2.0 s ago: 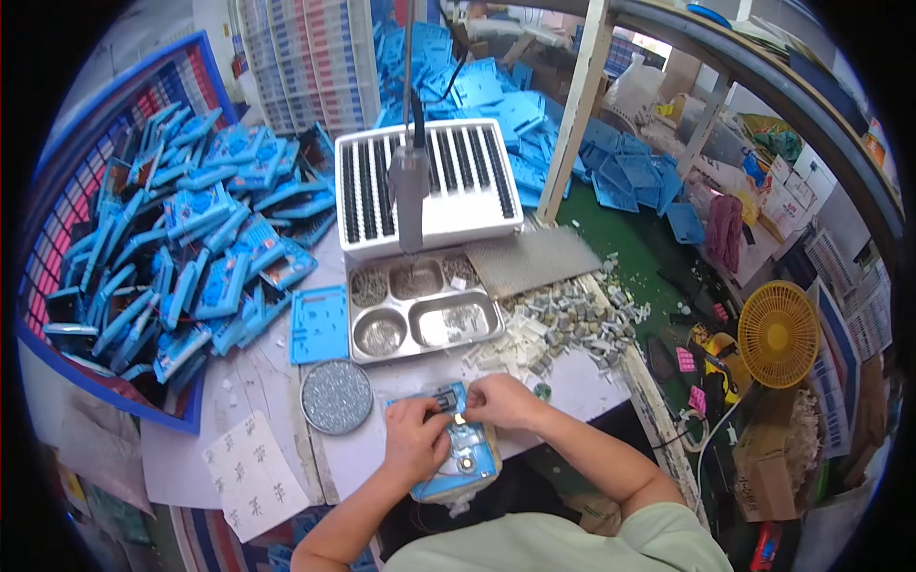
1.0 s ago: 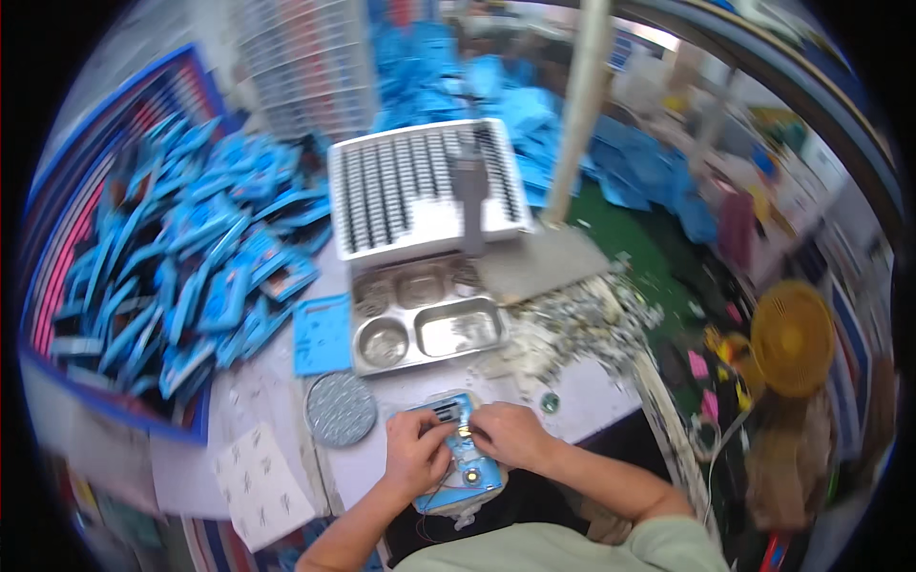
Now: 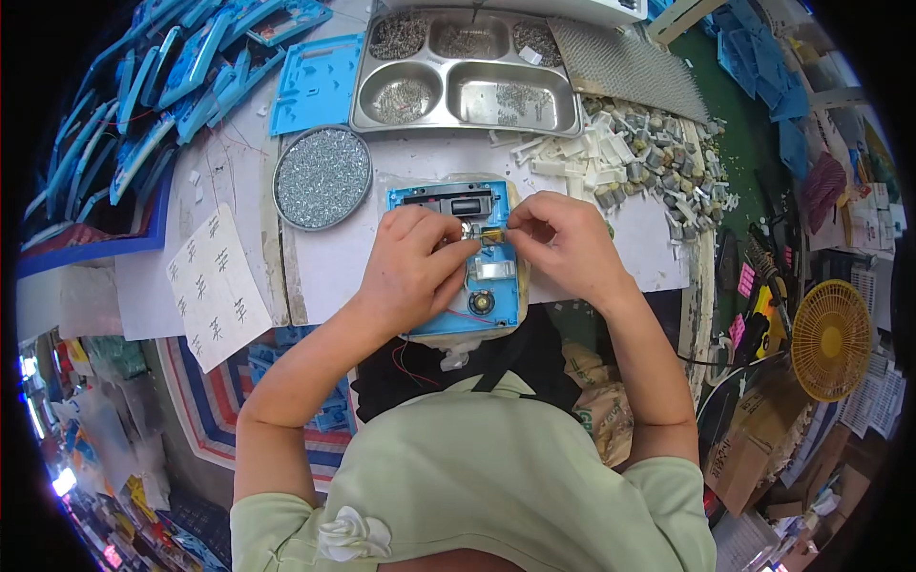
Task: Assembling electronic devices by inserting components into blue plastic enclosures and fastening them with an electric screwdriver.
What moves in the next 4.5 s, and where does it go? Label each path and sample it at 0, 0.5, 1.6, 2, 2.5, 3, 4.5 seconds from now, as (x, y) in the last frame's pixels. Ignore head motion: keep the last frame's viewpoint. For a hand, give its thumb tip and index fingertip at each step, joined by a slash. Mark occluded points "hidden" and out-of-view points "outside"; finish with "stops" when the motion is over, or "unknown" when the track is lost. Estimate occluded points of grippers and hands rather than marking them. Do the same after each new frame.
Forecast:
left hand: (456, 267)/(474, 246) (463, 262)/(479, 240) (471, 276)/(490, 241) (474, 277)/(489, 243) (476, 281)/(492, 246) (471, 280)/(487, 244) (447, 297)/(465, 256)
right hand: (513, 240)/(519, 233) (495, 239)/(519, 231) (515, 245)/(525, 246) (510, 236)/(532, 238) (518, 233)/(523, 245) (513, 238)/(526, 244) (662, 23)/(662, 13)

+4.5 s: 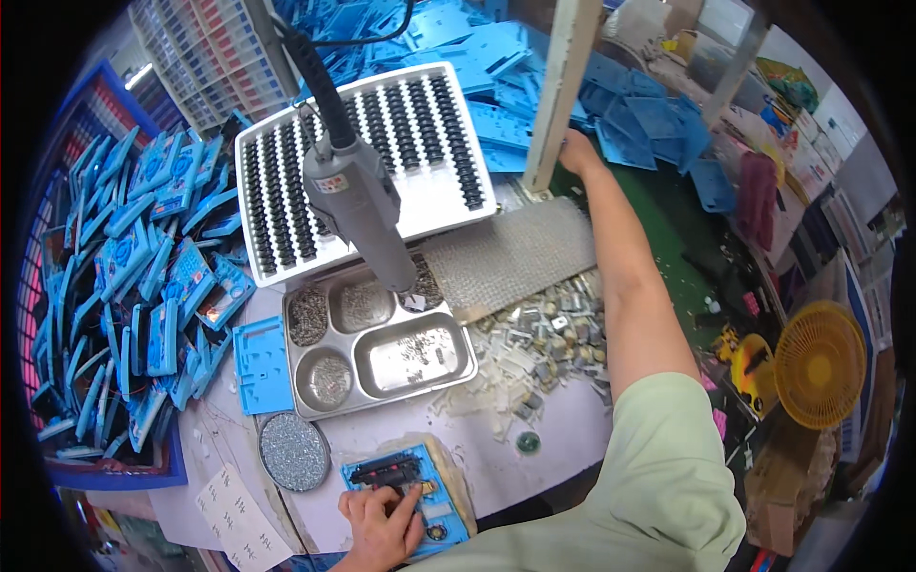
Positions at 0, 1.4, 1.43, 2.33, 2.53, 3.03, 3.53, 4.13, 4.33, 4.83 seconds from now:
blue plastic back cover: hidden (431, 567) (427, 568) (391, 518) (388, 520) (379, 518) (399, 515) (557, 418) (550, 423) (403, 507)
left hand: (415, 521)/(418, 493) outside/(378, 545) outside/(389, 548) (378, 549)/(346, 507) (371, 550)/(334, 509) (362, 551)/(327, 510) (381, 553)/(342, 513) (442, 527)/(427, 499) (451, 520)/(436, 489) (353, 528)/(346, 494)
right hand: (548, 149)/(544, 136) (493, 556)/(474, 538) (480, 563)/(457, 545) (451, 544)/(443, 489) (450, 546)/(445, 491) (452, 553)/(441, 499) (471, 547)/(463, 492) (608, 483)/(622, 421) (596, 486)/(611, 423) (474, 531)/(468, 479)

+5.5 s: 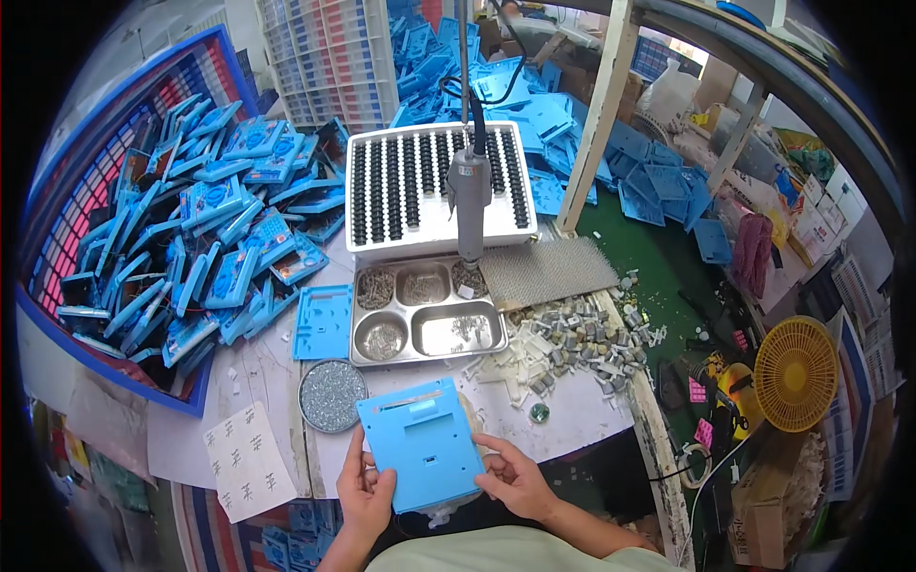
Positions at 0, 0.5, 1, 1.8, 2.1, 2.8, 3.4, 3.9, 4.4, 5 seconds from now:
blue plastic back cover: (421, 445) (417, 450) (421, 455) (421, 455) (419, 454) (541, 383) (440, 433) (428, 446) stops
left hand: (389, 473)/(355, 428) (388, 479)/(356, 438) (390, 485)/(357, 442) (389, 477)/(361, 442) (386, 481)/(360, 446) (388, 465)/(388, 449) (395, 467)/(383, 425) (400, 478)/(362, 432) stops
right hand: (476, 481)/(472, 436) (472, 486)/(468, 441) (474, 492)/(472, 442) (473, 494)/(471, 446) (471, 492)/(471, 440) (578, 423)/(583, 387) (496, 465)/(500, 420) (480, 482)/(483, 436) stops

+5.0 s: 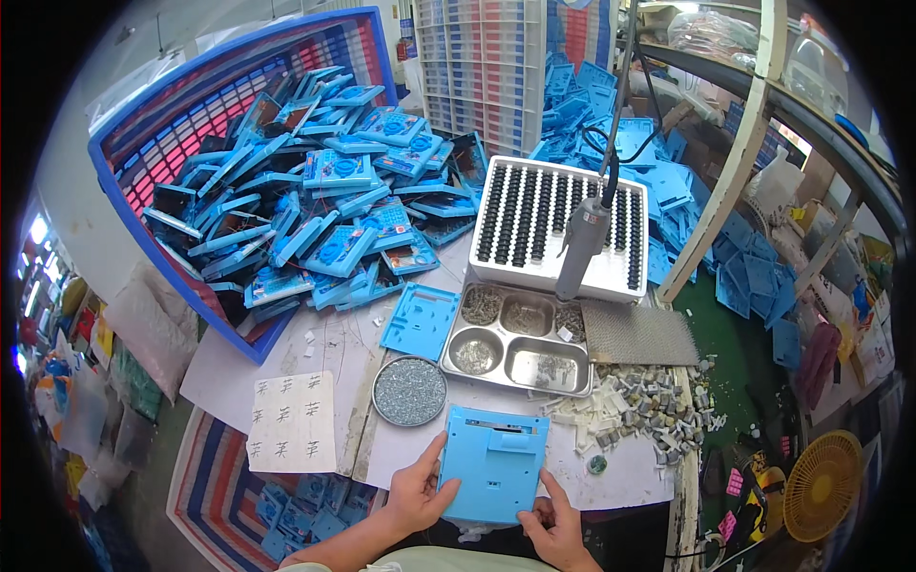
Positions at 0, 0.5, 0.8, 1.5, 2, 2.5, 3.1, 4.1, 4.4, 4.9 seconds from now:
left hand: (456, 482)/(439, 433) (454, 481)/(437, 431) (446, 479)/(429, 430) (443, 483)/(428, 434) (443, 483)/(430, 434) (444, 486)/(431, 440) (452, 478)/(441, 433) (464, 470)/(458, 425) (458, 474)/(450, 432) (452, 483)/(444, 450)

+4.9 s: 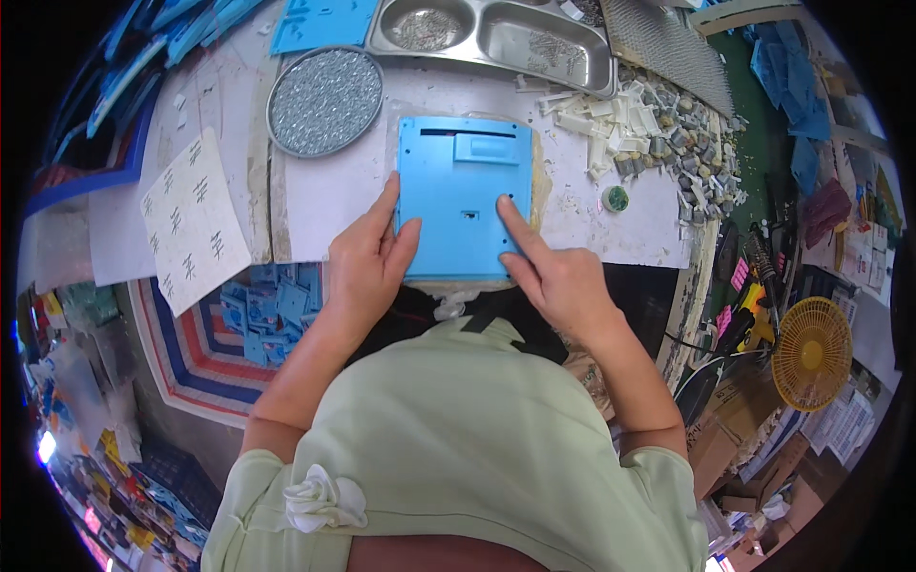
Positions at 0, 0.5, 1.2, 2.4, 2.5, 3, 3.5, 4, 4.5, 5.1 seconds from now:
left hand: (414, 230)/(393, 180) (310, 130)/(306, 128) (316, 107)/(296, 117) (398, 147)/(378, 145) (390, 147)/(370, 145) (303, 108)/(293, 115) (489, 198)/(493, 188) (488, 207)/(506, 191) (321, 122)/(311, 108) (320, 115)/(311, 108)
right hand: (507, 265)/(511, 203) (497, 206)/(507, 186) (361, 76)/(370, 75) (509, 109)/(509, 98) (501, 102)/(501, 93) (341, 93)/(349, 86) (383, 48)/(391, 42) (570, 221)/(569, 215) (512, 250)/(512, 235) (594, 181)/(606, 148)

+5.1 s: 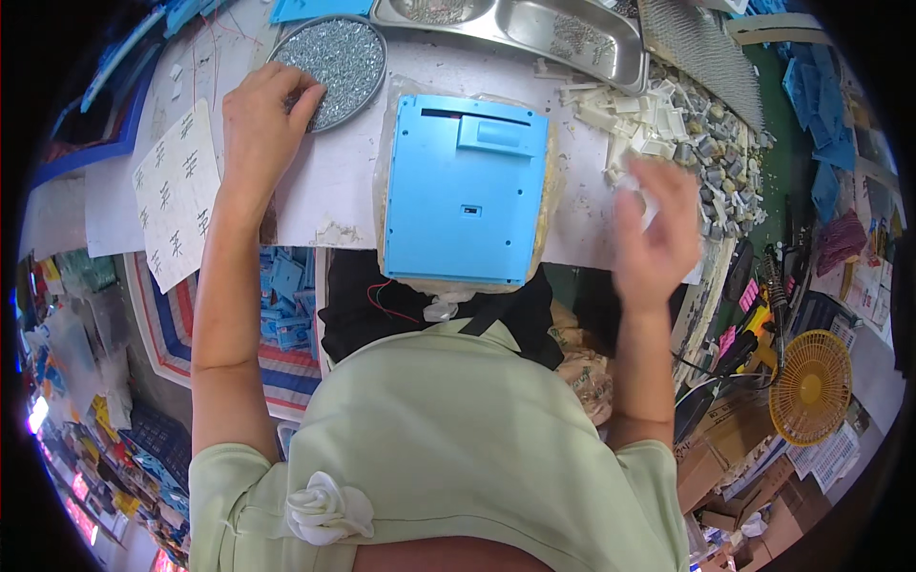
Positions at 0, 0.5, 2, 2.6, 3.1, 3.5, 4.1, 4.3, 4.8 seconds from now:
gray electric screwdriver: hidden hidden (791, 238) (794, 253) (776, 254) (762, 260) (744, 219) (747, 218) (735, 316)
left hand: (316, 87)/(307, 80) (313, 112)/(302, 116) (501, 199)/(514, 188) (523, 223)/(518, 207) (490, 229)/(497, 225) (492, 242)/(498, 233) (322, 94)/(314, 81) (331, 89)/(324, 83) (321, 62)/(306, 67)

